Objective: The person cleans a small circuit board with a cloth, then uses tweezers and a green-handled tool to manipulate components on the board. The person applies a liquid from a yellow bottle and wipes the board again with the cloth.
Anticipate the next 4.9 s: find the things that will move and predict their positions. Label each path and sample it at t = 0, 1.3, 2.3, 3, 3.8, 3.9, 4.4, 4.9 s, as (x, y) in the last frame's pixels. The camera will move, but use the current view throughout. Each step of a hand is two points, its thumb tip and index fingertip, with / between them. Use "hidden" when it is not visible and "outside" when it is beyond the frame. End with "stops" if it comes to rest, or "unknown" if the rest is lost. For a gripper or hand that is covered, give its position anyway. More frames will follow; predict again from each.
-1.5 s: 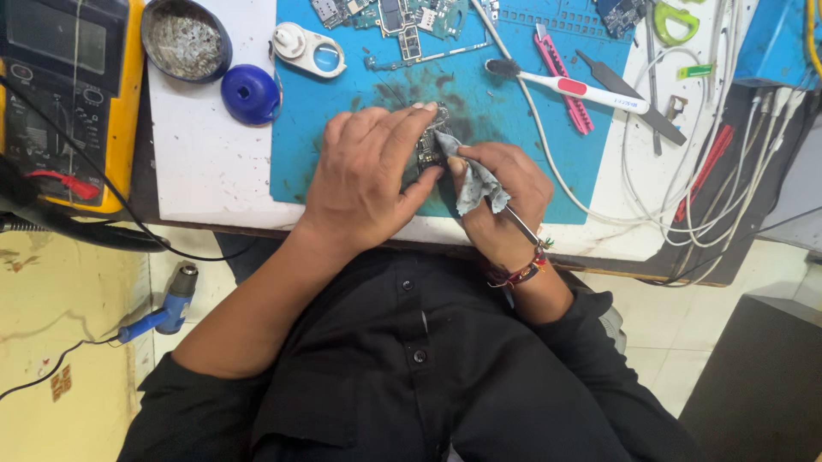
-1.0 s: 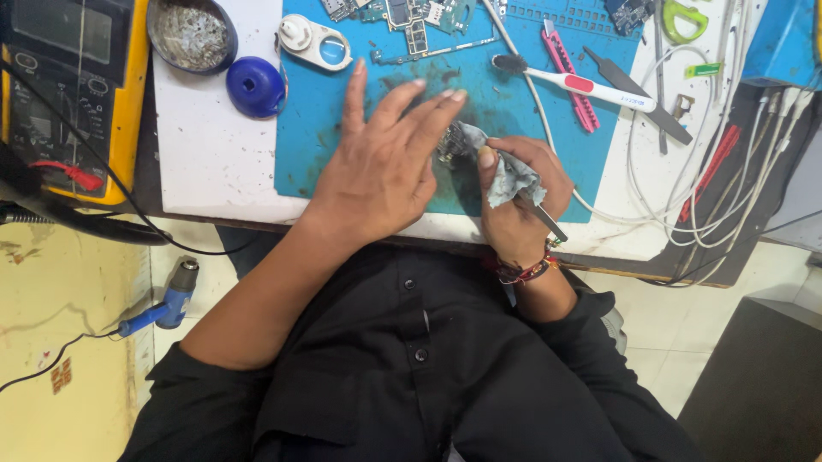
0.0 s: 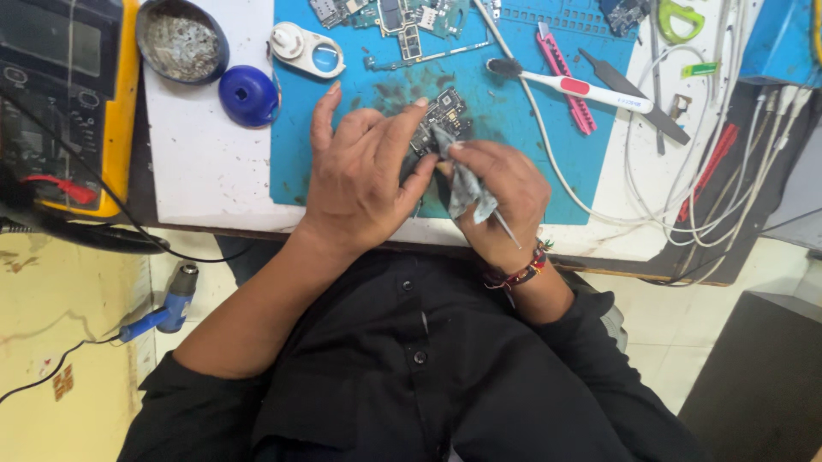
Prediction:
stained light blue cloth: (465, 184) (508, 176) (271, 79) stops
metal tweezers: (496, 214) (536, 219) (530, 203) (521, 196) (521, 196) (521, 195) (520, 195) (514, 185)
left hand: (432, 159)/(421, 98) (436, 162)/(426, 105) (421, 183)/(409, 131) (428, 166)/(424, 136) stops
right hand: (459, 178)/(456, 148) (482, 158)/(500, 149) (512, 197)/(518, 173) (503, 185)/(508, 164) (501, 183)/(508, 164) (501, 183)/(508, 165) (500, 185)/(508, 167) (495, 175)/(502, 155)

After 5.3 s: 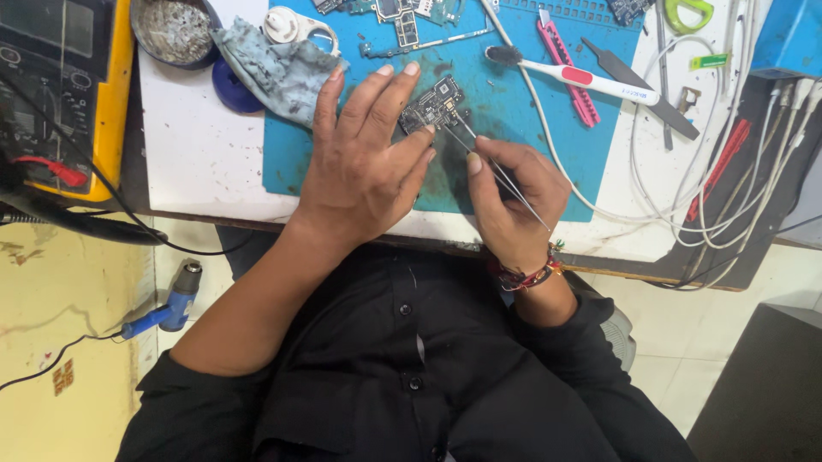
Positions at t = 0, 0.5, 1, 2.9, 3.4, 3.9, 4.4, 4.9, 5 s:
small dark circuit board: (432, 107) (433, 105) (435, 106) (434, 134) (423, 101) (426, 98) stops
metal tweezers: (501, 175) (498, 171) (498, 176) (343, 158) (346, 147) (349, 124) (357, 127) stops
left hand: (425, 155)/(420, 137) (427, 154)/(423, 137) (426, 153)/(424, 135) (389, 149)/(379, 136) (388, 145)/(376, 134) (394, 125)/(388, 113) (403, 124)/(394, 114) stops

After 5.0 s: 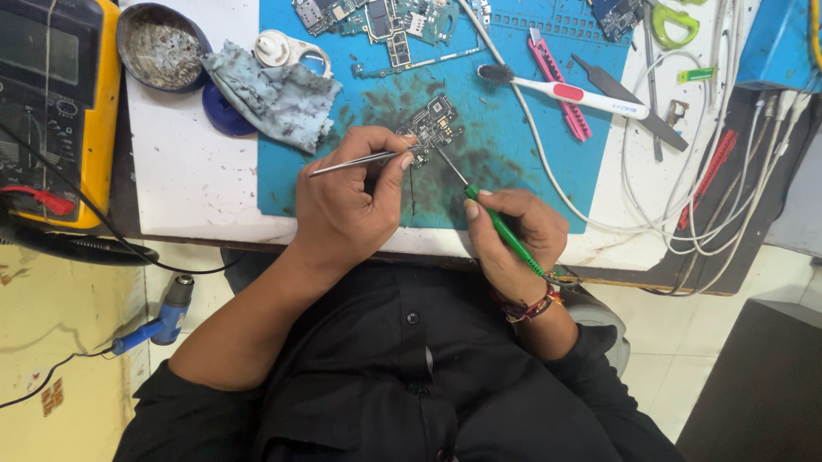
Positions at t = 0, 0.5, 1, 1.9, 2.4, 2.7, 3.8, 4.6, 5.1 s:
small dark circuit board: (430, 127) (432, 127) (431, 126) (432, 125) (432, 126) (432, 126) (431, 126) (413, 147) (428, 133)
metal tweezers: (362, 160) (362, 162) (362, 161) (364, 162) (364, 163) (364, 163) (362, 163) (284, 164) (280, 159)
green-handled soldering iron: (492, 213) (494, 212) (496, 210) (495, 210) (493, 213) (497, 209) (500, 206) (469, 139) (469, 114)
left hand: (405, 154)/(395, 148) (406, 153)/(396, 146) (405, 153)/(395, 146) (407, 153)/(397, 144) (409, 154)/(397, 146) (408, 155)/(398, 145) (406, 153)/(397, 145) (341, 159)/(315, 143) (337, 151)/(314, 136)
right hand: (476, 202)/(487, 196) (480, 200)/(488, 195) (478, 198)/(488, 194) (479, 200)/(489, 195) (479, 200)/(488, 195) (480, 200)/(490, 194) (486, 197)/(496, 188) (443, 173)/(451, 107) (464, 175)/(453, 85)

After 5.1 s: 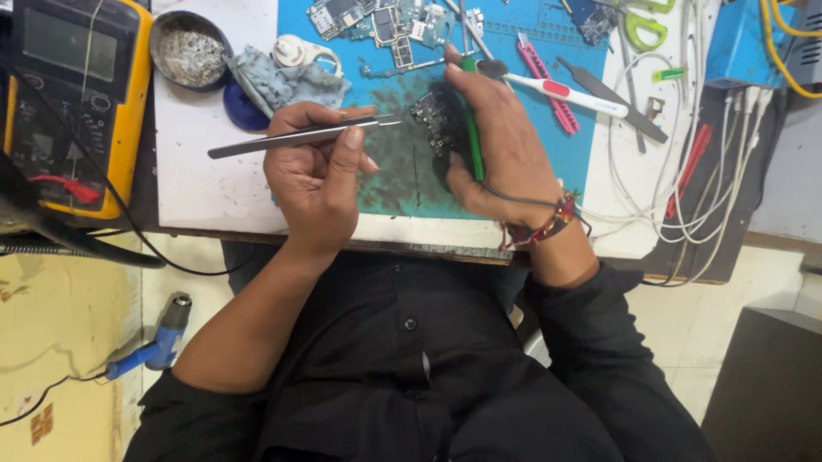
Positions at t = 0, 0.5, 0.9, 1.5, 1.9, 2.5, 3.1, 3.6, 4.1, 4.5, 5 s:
small dark circuit board: (434, 122) (430, 124) (442, 138) (435, 144) (436, 144) (436, 141) (441, 135) stops
metal tweezers: (303, 136) (308, 132) (322, 133) (357, 146) (363, 151) (361, 152) (368, 152) stops
green-handled soldering iron: (471, 103) (460, 100) (479, 121) (499, 149) (507, 196) (501, 196) stops
left hand: (354, 131)/(335, 117) (359, 129)/(340, 114) (374, 135)/(352, 118) (401, 152)/(396, 141) (402, 155)/(396, 148) (404, 152)/(397, 144) (410, 147)/(402, 139) stops
right hand: (465, 161)/(460, 73) (450, 161)/(446, 76) (444, 179)/(468, 97) (487, 166)/(498, 121) (496, 186)/(505, 181) (486, 186)/(497, 180) (478, 190)/(490, 184) stops

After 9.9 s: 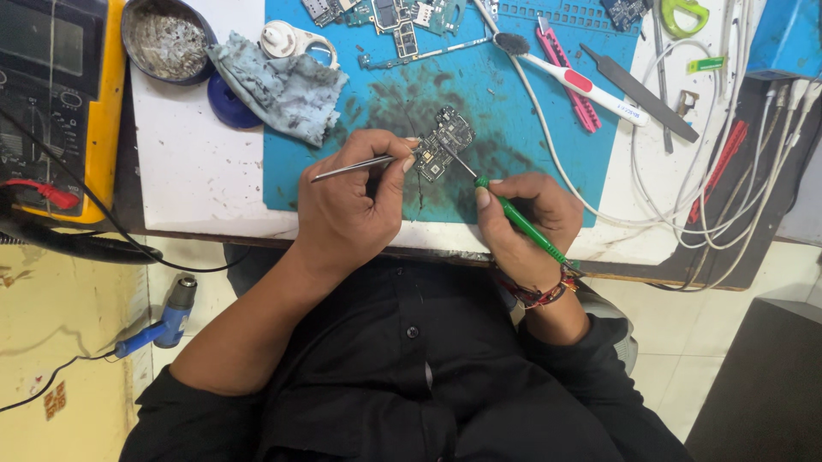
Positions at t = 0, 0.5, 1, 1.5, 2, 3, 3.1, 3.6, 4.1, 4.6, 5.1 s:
small dark circuit board: (442, 142) (442, 142) (443, 142) (443, 142) (443, 142) (443, 142) (443, 142) (442, 142) (443, 145) (444, 152) (427, 168)
metal tweezers: (360, 166) (360, 165) (361, 165) (361, 165) (360, 165) (361, 165) (360, 165) (361, 164) (360, 164) (340, 154) (304, 170)
green-handled soldering iron: (502, 203) (499, 205) (500, 206) (502, 204) (501, 203) (501, 203) (500, 205) (502, 202) (502, 203) (513, 185) (475, 146)
left hand: (407, 155)/(398, 150) (407, 156)/(397, 150) (408, 156)/(398, 150) (408, 155)/(399, 150) (408, 155)/(399, 150) (408, 156)/(398, 150) (408, 156)/(398, 150) (407, 155)/(397, 149) (407, 155)/(397, 148) (394, 153)/(380, 142) (364, 163)/(344, 150)
right hand: (484, 193)/(496, 190) (482, 194)/(494, 190) (482, 193)/(495, 191) (483, 192)/(496, 189) (483, 192)/(496, 188) (483, 192)/(495, 189) (483, 192)/(494, 190) (483, 190)/(496, 186) (483, 191)/(495, 187) (492, 188)/(496, 156) (453, 188)/(449, 120)

